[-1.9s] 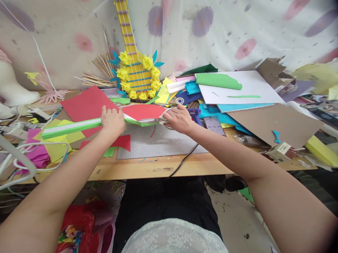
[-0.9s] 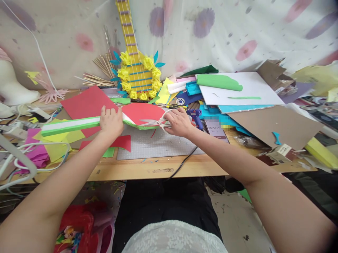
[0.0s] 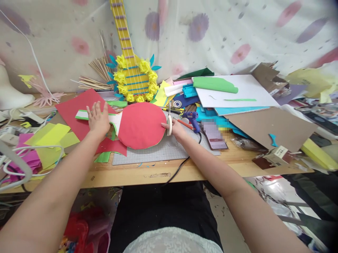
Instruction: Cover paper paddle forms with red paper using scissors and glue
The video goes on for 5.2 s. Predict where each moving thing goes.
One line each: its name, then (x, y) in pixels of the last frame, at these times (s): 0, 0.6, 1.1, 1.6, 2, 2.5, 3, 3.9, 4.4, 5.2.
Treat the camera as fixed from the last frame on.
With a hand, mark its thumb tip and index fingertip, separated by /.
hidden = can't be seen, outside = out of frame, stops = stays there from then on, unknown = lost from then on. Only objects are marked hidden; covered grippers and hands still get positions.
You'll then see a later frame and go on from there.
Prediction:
white-handled scissors: (170, 121) (169, 122) (169, 122) (172, 125) (178, 127) stops
left hand: (110, 117)/(109, 103) (152, 121)/(146, 111) (158, 125)/(149, 113) (154, 121)/(151, 114) (145, 115)/(147, 112) (147, 131)/(143, 120) (146, 132)/(142, 120) (142, 125)/(140, 118) (157, 133)/(152, 119) (155, 128)/(151, 117)
right hand: (159, 125)/(165, 123) (158, 128)/(165, 125) (164, 125)/(170, 126) (173, 125)/(173, 125) (155, 130)/(157, 123) (156, 130)/(157, 124) (163, 122)/(162, 116) (155, 127)/(154, 121) (158, 130)/(154, 119) (171, 129)/(170, 127)

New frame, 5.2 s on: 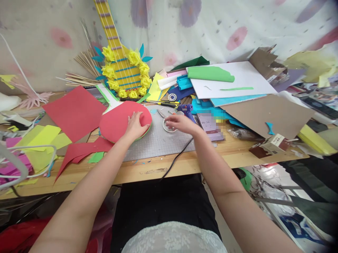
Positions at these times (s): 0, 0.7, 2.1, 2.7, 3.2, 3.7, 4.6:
blue hot glue gun: (186, 110) (191, 103) (165, 123) (169, 119) (170, 117) (177, 114) (181, 111)
right hand: (166, 124)/(164, 122) (184, 108)/(185, 109) (161, 130)/(169, 132) (164, 125)/(172, 128) (165, 122)/(170, 124) (171, 117)/(174, 121) (174, 114)/(177, 122)

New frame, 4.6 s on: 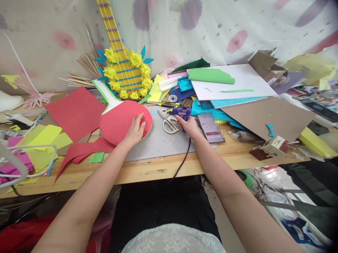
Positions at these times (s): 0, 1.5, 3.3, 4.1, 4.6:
left hand: (145, 122)/(145, 114) (156, 128)/(146, 114) (116, 109)/(118, 114) (107, 105)/(111, 114) (113, 114)/(111, 111)
right hand: (174, 115)/(178, 123) (177, 114)/(177, 117) (177, 112)/(180, 112) (174, 110)/(175, 110) (177, 106)/(181, 100)

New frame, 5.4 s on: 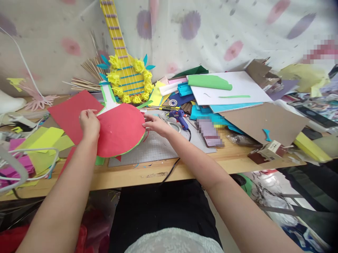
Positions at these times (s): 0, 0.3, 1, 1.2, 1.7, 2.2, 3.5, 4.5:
red paper paddle with green and white handle: (119, 126) (112, 127) (144, 105) (148, 107) (144, 113) stops
blue hot glue gun: (178, 116) (178, 116) (178, 116) (178, 116) (178, 116) (178, 115) (167, 126) (167, 125)
right hand: (140, 125)/(137, 118) (134, 127)/(134, 119) (146, 122)/(154, 114) (147, 119)/(155, 114) (147, 119)/(147, 124) (180, 123)/(185, 121) (163, 131)/(166, 133) (163, 131)/(164, 130)

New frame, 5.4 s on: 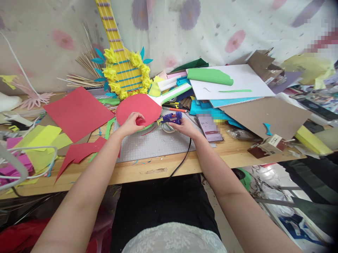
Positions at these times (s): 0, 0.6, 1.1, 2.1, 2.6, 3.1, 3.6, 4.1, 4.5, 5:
red paper paddle with green and white handle: (143, 108) (142, 109) (142, 110) (143, 110) (142, 109) (141, 111) (137, 114) stops
blue hot glue gun: (172, 118) (176, 116) (183, 111) (187, 109) (185, 111) (184, 111) (180, 112) (171, 117) (170, 118) (172, 116)
left hand: (144, 127)/(144, 120) (143, 127)/(144, 121) (147, 118)/(145, 115) (159, 115)/(152, 108) (162, 117)/(153, 106) (159, 117)/(152, 106) (157, 118)/(150, 110) (151, 119)/(150, 112) stops
right hand: (168, 124)/(169, 123) (170, 121)/(172, 118) (178, 113)/(179, 119) (181, 112)/(182, 118) (179, 113)/(180, 116) (178, 113)/(179, 116) (175, 114)/(176, 119) (166, 121)/(170, 124) (165, 123)/(169, 124) (167, 121)/(170, 122)

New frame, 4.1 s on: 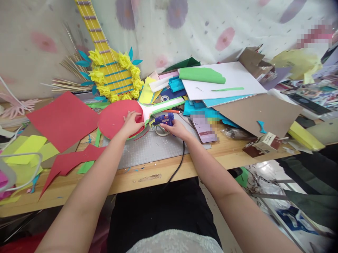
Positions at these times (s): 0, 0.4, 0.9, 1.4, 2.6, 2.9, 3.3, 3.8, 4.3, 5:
blue hot glue gun: (164, 119) (163, 121) (165, 118) (167, 116) (175, 112) (176, 113) (176, 113) (175, 114) (176, 114) hidden
left hand: (143, 123)/(142, 116) (143, 123)/(142, 115) (143, 123)/(142, 116) (144, 124)/(142, 116) (149, 118)/(143, 114) (149, 119)/(143, 115) (149, 121)/(143, 115) (148, 124)/(144, 115) (149, 126)/(143, 115) (142, 118)/(138, 112)
right hand: (159, 124)/(163, 127) (158, 126)/(163, 127) (160, 124)/(164, 125) (161, 122)/(164, 121) (170, 115)/(171, 120) stops

